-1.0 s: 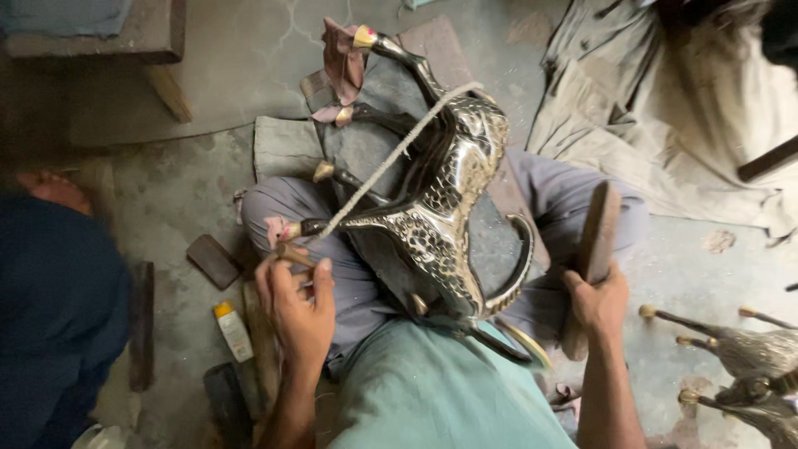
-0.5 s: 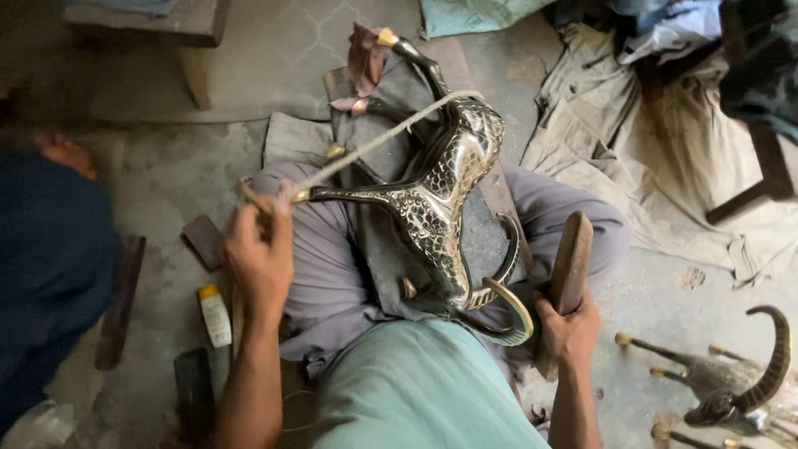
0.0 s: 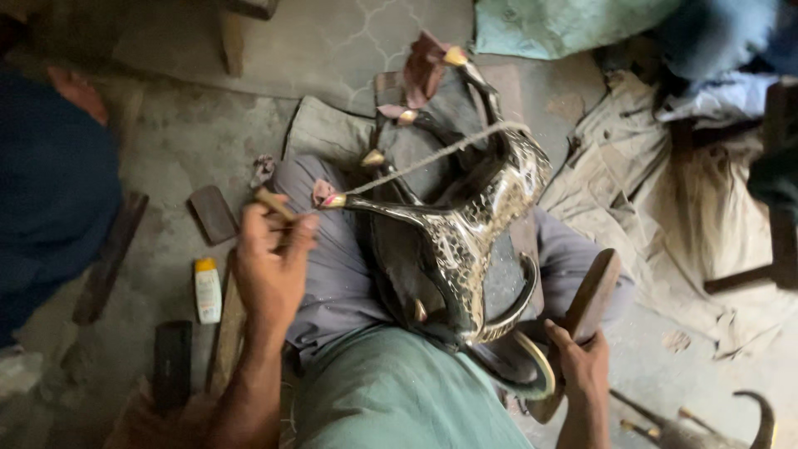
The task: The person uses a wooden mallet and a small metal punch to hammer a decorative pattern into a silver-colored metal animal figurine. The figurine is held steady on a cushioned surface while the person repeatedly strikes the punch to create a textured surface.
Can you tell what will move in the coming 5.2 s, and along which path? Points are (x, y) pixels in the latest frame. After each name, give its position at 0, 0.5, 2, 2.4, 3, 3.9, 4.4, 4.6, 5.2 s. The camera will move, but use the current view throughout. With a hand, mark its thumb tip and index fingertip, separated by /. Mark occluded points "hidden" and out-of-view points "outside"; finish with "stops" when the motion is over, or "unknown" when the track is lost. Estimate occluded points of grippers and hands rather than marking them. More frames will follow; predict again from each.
long wooden mallet: (575, 332) (529, 160) (413, 158) (422, 155) (442, 147) (397, 180) (476, 184) (557, 183) (633, 199)
small metal punch: (277, 205) (327, 195) hidden hidden hidden hidden (327, 216) (415, 218) (466, 217)
left hand: (310, 217)/(288, 203) (355, 190)/(326, 177) (365, 214)/(341, 197) (371, 213)/(350, 201) (371, 216)/(355, 202) (374, 220)/(369, 204) (375, 209)/(362, 195) (438, 230)/(426, 213) (480, 232)/(469, 211)
right hand: (549, 321)/(564, 320) (548, 194)/(554, 129) (425, 148)/(416, 112) (424, 150)/(401, 109) (413, 159)/(410, 115) (423, 154)/(404, 125) (469, 160)/(458, 119) (592, 197)/(575, 151) (606, 233)/(609, 190)

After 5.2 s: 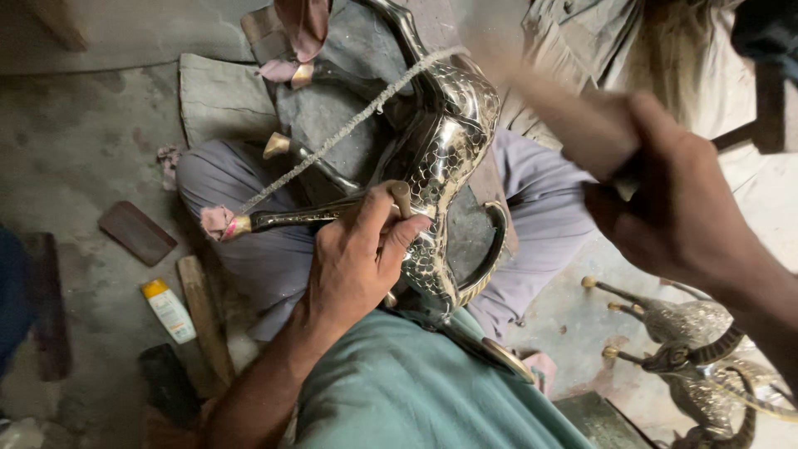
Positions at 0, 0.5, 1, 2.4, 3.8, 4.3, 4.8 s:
long wooden mallet: (605, 137) (603, 115) (583, 160) (592, 196) (623, 157) (577, 206) (580, 222)
small metal punch: (403, 202) (402, 200) (402, 207) (440, 216) stops
left hand: (424, 218)/(405, 192) (423, 218)/(404, 197) (422, 218)/(406, 192) (442, 239)/(440, 204) (440, 241)/(435, 201) (438, 239)/(434, 202) (439, 235)/(442, 194)
right hand: (575, 184)/(573, 129) (592, 168)/(570, 98) (596, 162)/(562, 117) (575, 213)/(571, 177) (581, 208)/(582, 172) (578, 221)/(580, 181) (583, 231)/(578, 186)

